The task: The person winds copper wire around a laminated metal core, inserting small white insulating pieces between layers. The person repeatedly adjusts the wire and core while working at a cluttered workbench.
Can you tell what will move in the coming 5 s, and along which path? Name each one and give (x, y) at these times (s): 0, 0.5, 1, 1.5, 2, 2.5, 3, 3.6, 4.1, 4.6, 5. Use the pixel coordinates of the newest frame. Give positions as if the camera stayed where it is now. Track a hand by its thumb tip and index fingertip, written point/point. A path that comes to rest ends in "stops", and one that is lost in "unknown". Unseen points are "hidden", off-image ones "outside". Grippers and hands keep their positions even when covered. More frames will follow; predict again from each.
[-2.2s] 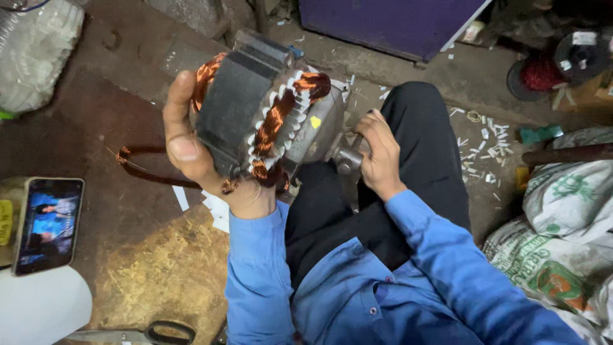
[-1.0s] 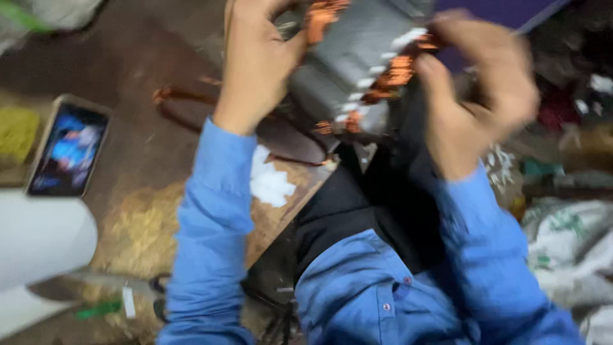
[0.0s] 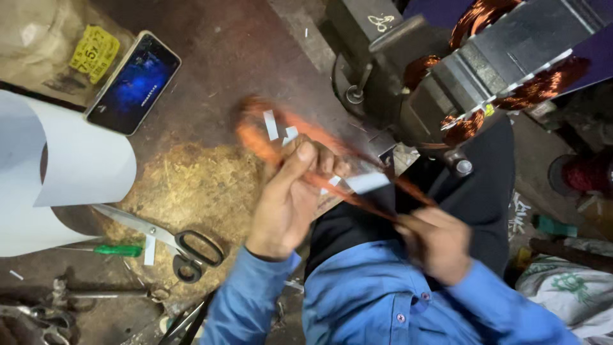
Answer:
long copper wire coil loop: (330, 163) (485, 226) (536, 238) (524, 222) (471, 223) (453, 251) (481, 202) (490, 117) (481, 142) (468, 138) (481, 129)
left hand: (311, 152)/(322, 160) (382, 211)/(361, 244) (415, 231)/(398, 266) (413, 246)/(402, 283) (370, 210)/(356, 250) (428, 226)/(409, 261) (384, 144)/(394, 171) (441, 44)/(441, 46) (414, 49)/(419, 59) (419, 37)/(435, 31) (422, 36)/(436, 24)
right hand: (408, 228)/(407, 220) (533, 262)/(553, 239) (407, 227)/(400, 217) (377, 252)/(388, 237) (533, 247)/(528, 230) (468, 256)/(455, 229) (512, 221)/(514, 204) (496, 128)/(505, 119) (513, 133)/(528, 117) (505, 125)/(519, 115) (501, 143)/(525, 138)

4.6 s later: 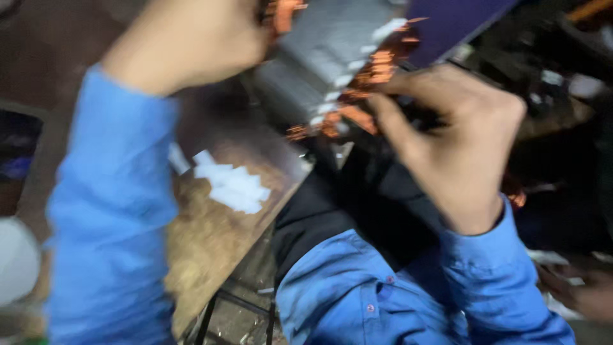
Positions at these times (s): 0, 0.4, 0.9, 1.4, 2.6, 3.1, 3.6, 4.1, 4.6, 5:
long copper wire coil loop: (364, 117) (381, 102) (382, 105) (381, 112) (439, 114) (373, 96) (379, 100) (377, 102) (374, 104) (478, 186)
left hand: (279, 22)/(293, 11) (294, 18)/(305, 1) (324, 40)/(328, 1) (312, 37)/outside (310, 21)/(317, 14) (303, 57)/(315, 41) (290, 59)/(305, 40) (275, 52)/(299, 39) (269, 67)/(288, 51) (267, 65)/(288, 43)
right hand: (385, 98)/(393, 85) (397, 113)/(417, 101) (402, 105)/(419, 112) (393, 106)/(413, 108) (411, 165)/(421, 139) (369, 114)/(382, 104) (363, 110)/(375, 102) (371, 94)/(380, 93) (354, 128)/(361, 114) (350, 129)/(359, 120)

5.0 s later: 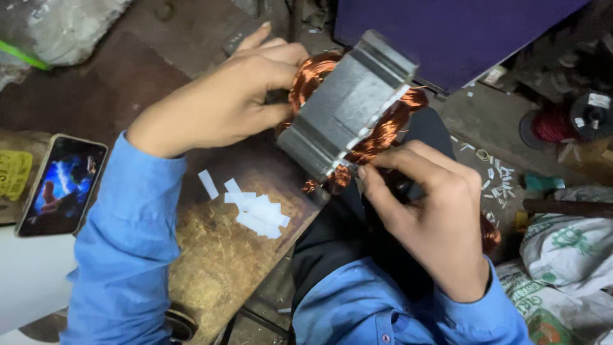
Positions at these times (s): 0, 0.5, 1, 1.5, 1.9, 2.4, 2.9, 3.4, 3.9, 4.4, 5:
long copper wire coil loop: (488, 230) (382, 150) (430, 197) stops
small white insulating strip: hidden hidden hidden (287, 193) (328, 236) (355, 252) (361, 265) (365, 267) (371, 167) hidden hidden
left hand: (294, 114)/(312, 97) (301, 120)/(298, 97) (227, 251)/(220, 253) (240, 243)/(236, 246) (317, 252)/(301, 235) (357, 259)/(354, 248) (358, 273)/(353, 262) (351, 267)/(343, 260) (270, 186)/(229, 98) (323, 167)/(310, 110) (229, 231)/(235, 203)
right hand: (366, 171)/(374, 163) (371, 175)/(381, 160) (316, 245)/(301, 217) (306, 234)/(297, 209) (338, 233)/(340, 219) (360, 257)/(358, 240) (363, 263)/(364, 253) (373, 269)/(377, 258) (380, 175)/(393, 168) (362, 161)/(368, 155) (323, 265)/(324, 252)

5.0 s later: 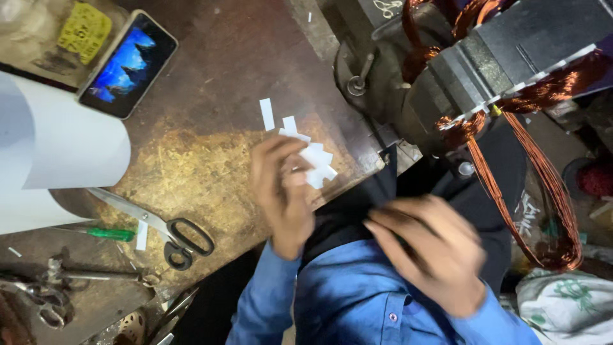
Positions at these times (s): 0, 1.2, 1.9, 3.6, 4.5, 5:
long copper wire coil loop: (527, 192) (527, 192) (527, 192) (508, 139) (545, 158) (514, 166)
small white insulating strip: hidden (380, 215) (408, 239) hidden (453, 127) hidden
left hand: (297, 163)/(303, 139) (377, 229)/(370, 218) (399, 235)/(389, 226) (442, 20)/(456, 12) (447, 67)/(485, 34) (425, 52)/(437, 26)
right hand: (374, 228)/(383, 215) (384, 220)/(384, 203) (406, 247)/(404, 236) (485, 191)/(499, 180) (458, 168)/(478, 148) (467, 228)/(491, 215)

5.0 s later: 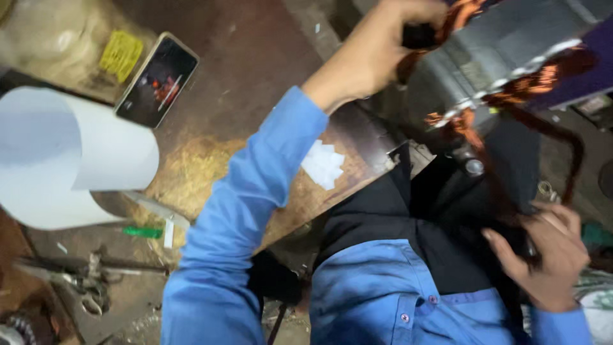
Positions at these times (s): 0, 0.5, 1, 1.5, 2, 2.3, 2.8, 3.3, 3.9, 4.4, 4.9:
laminated metal stator core with copper windings: (503, 53) (503, 53) (503, 53) (503, 53) (503, 53) (503, 53) (503, 53) (503, 53) (500, 63) (449, 74) (466, 66)
long copper wire coil loop: (532, 163) (521, 162) (526, 167) (509, 138) (461, 137) (461, 139) (510, 170) (498, 164) (478, 183) (464, 184) (482, 176)
left hand: (430, 53)/(441, 28) (415, 116)/(402, 59) (465, 159)/(401, 80) (486, 279)/(473, 226) (408, 107)/(394, 99) (415, 71)/(446, 46) (481, 57)/(476, 24) (472, 35)/(497, 14) (445, 53)/(465, 26) (423, 33)/(420, 28) (447, 39)/(445, 25)
right hand: (486, 228)/(511, 213) (495, 233)/(520, 223) (505, 235)/(527, 226) (588, 253)/(516, 225) (539, 124)/(537, 130) (522, 104)/(547, 109) (532, 127)/(560, 104) (527, 120)/(580, 109) (529, 116)/(555, 108) (519, 105)/(543, 109) (508, 96)/(603, 48)

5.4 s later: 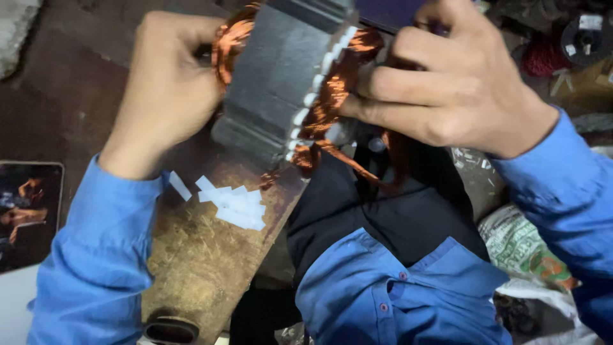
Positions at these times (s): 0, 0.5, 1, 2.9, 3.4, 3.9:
laminated metal stator core with copper windings: (285, 81) (280, 85) (269, 85) (287, 107) stops
long copper wire coil loop: (369, 163) (365, 165) (344, 160) (377, 124) (342, 134) (347, 136)
left hand: (254, 60)/(251, 46) (277, 69)/(273, 39) (253, 114)/(252, 93) unknown
right hand: (363, 107)/(341, 97) (369, 110)/(347, 96) (338, 149)/(329, 133) (404, 142)/(383, 126) (336, 149)/(341, 143) (323, 158)/(328, 141)

